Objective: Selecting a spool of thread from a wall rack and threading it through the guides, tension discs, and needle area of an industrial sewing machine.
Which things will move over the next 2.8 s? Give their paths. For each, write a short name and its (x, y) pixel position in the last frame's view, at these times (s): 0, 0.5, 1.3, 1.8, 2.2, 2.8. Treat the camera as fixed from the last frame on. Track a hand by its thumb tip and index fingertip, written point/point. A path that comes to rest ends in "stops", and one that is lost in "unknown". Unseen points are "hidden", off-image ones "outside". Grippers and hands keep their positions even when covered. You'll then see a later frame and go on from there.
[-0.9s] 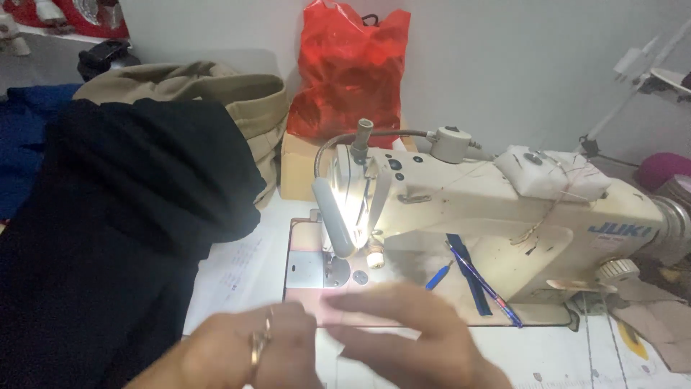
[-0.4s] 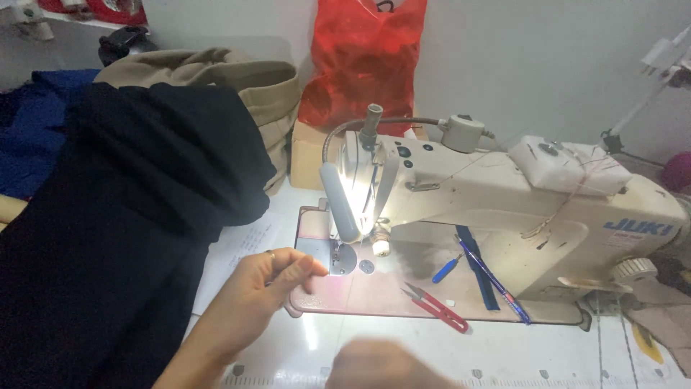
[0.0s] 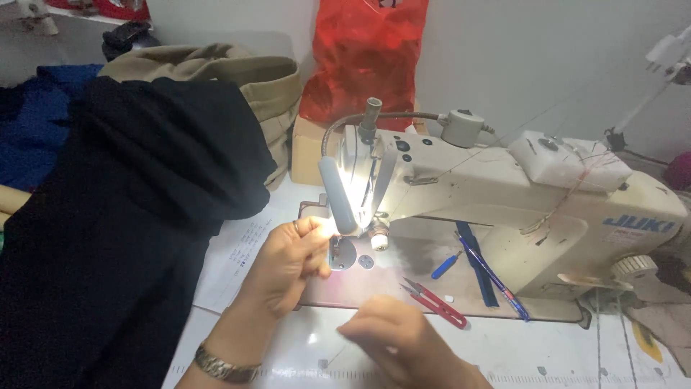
small metal bobbin with thread: hidden hidden hidden (294, 285) (340, 305) (368, 301)
left hand: (335, 228)/(333, 242) (363, 225)/(355, 238) (320, 250)/(310, 276) (301, 240)/(322, 246) (309, 255)/(354, 261) (335, 272)/(363, 266)
right hand: (357, 334)/(344, 335) (379, 328)/(364, 323) (382, 283)/(377, 289) (372, 369)/(364, 372) (395, 318)/(389, 309) (370, 309)/(358, 300)

